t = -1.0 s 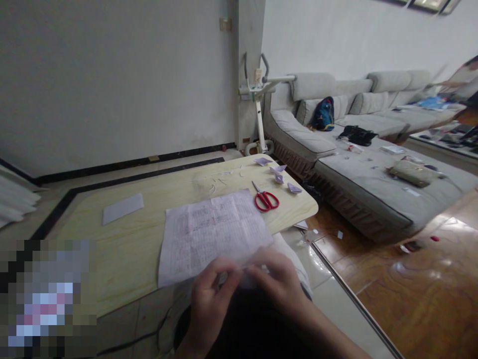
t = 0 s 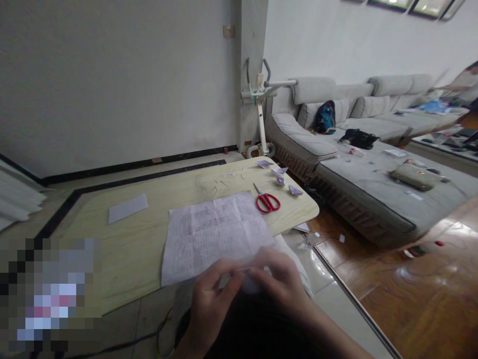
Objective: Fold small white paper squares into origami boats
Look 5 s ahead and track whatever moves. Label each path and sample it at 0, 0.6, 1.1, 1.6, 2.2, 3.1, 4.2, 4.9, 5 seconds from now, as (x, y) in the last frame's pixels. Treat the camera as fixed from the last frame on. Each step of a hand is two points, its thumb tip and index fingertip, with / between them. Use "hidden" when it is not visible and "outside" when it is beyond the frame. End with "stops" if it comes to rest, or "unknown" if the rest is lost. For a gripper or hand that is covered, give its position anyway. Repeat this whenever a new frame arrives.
small white paper square: (249, 279) (247, 281) (244, 273) (250, 272) (254, 259) (246, 259) (245, 273) (238, 261) (237, 264)
left hand: (240, 269)/(244, 272) (235, 270)/(240, 280) (239, 267)/(245, 275) (246, 270)/(249, 275) (243, 275)/(243, 251) (234, 266)/(238, 277) (244, 266)/(243, 283) (236, 262)/(235, 262) (237, 262)/(238, 266)
right hand: (250, 268)/(252, 279) (246, 268)/(248, 277) (247, 264)/(251, 274) (251, 261)/(254, 271) (260, 244)/(261, 251) (253, 246)/(255, 257) (246, 261)/(247, 269) (247, 258)/(250, 265) (247, 260)/(249, 265)

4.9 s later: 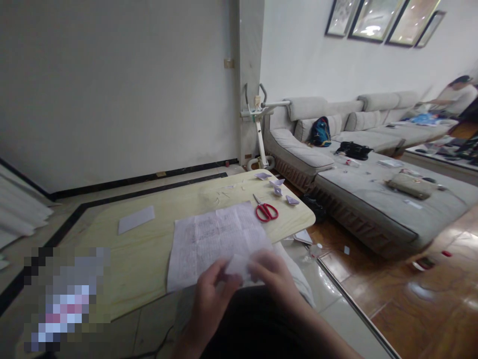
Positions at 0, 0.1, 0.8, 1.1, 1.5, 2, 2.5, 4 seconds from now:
small white paper square: (239, 267) (238, 270) (243, 271) (247, 274) (247, 282) (252, 280) (247, 274) (244, 270)
left hand: (237, 267)/(237, 269) (238, 267)/(239, 272) (240, 272)/(246, 273) (239, 272)/(241, 292) (239, 276)/(241, 296) (247, 277)/(249, 301) (242, 274)/(243, 300) (238, 274)/(238, 291)
right hand: (247, 263)/(251, 271) (247, 265)/(250, 271) (251, 267)/(253, 274) (250, 267)/(253, 274) (251, 268)/(258, 278) (257, 262)/(267, 276) (249, 266)/(263, 284) (249, 270)/(256, 292)

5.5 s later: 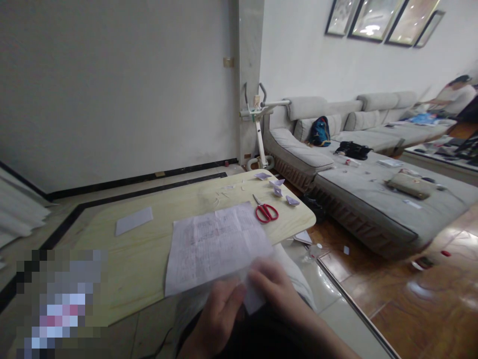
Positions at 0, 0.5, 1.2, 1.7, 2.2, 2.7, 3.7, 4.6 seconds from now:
small white paper square: (252, 293) (247, 277) (240, 273) (241, 284) (240, 284) (240, 278) (239, 273) (248, 275)
left hand: (247, 283)/(250, 313) (241, 276)/(242, 298) (233, 271)/(237, 268) (238, 270)/(245, 269) (235, 267)/(248, 265) (234, 269)/(243, 261) (232, 270)/(238, 286) (248, 279)/(254, 270)
right hand: (248, 272)/(252, 284) (249, 266)/(255, 279) (246, 279)/(243, 278) (243, 278)/(243, 276) (247, 276)/(247, 273) (248, 276)/(253, 285) (248, 286)/(237, 280) (249, 270)/(252, 276)

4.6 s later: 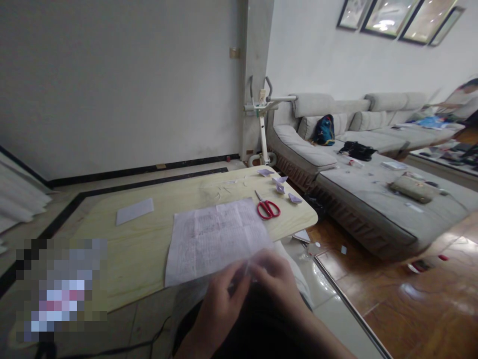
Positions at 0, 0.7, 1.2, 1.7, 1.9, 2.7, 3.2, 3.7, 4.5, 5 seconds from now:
small white paper square: (248, 270) (244, 273) (243, 273) (242, 273) (243, 273) (243, 276) (242, 280) (245, 283) stops
left hand: (248, 274)/(254, 265) (251, 272)/(253, 278) (253, 278)/(253, 279) (250, 274)/(254, 277) (250, 271)/(254, 276) (244, 272)/(246, 287) (242, 271)/(242, 289) (242, 275)/(243, 292) (250, 278)/(247, 295) (251, 277)/(247, 296)
right hand: (250, 265)/(252, 271) (250, 262)/(252, 269) (250, 262)/(253, 274) (249, 264)/(254, 276) (249, 264)/(254, 276) (251, 268)/(257, 280) (249, 271)/(257, 284) (250, 276)/(261, 288) (250, 272)/(255, 293) (251, 276)/(260, 294)

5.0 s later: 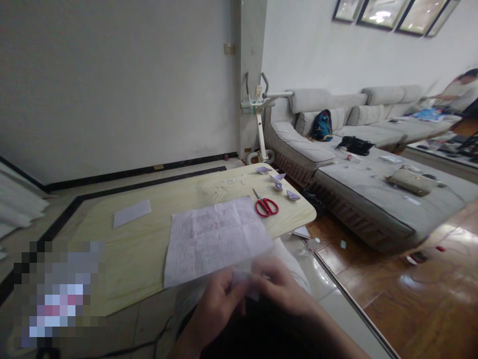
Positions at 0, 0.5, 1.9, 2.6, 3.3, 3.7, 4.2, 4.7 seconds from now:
small white paper square: (244, 282) (244, 280) (247, 270) (249, 276) (251, 279) (249, 278) (246, 273) (249, 276)
left hand: (250, 275)/(246, 295) (246, 276)/(240, 308) (239, 278)/(240, 261) (243, 273)/(252, 268) (246, 276)/(254, 271) (246, 274)/(252, 269) (249, 271)/(253, 269) (245, 271)/(253, 283)
right hand: (249, 275)/(259, 292) (252, 272)/(262, 290) (254, 263)/(267, 279) (255, 269)/(248, 266) (255, 268)/(249, 274) (253, 269)/(251, 274) (249, 266)/(249, 278) (250, 261)/(251, 278)

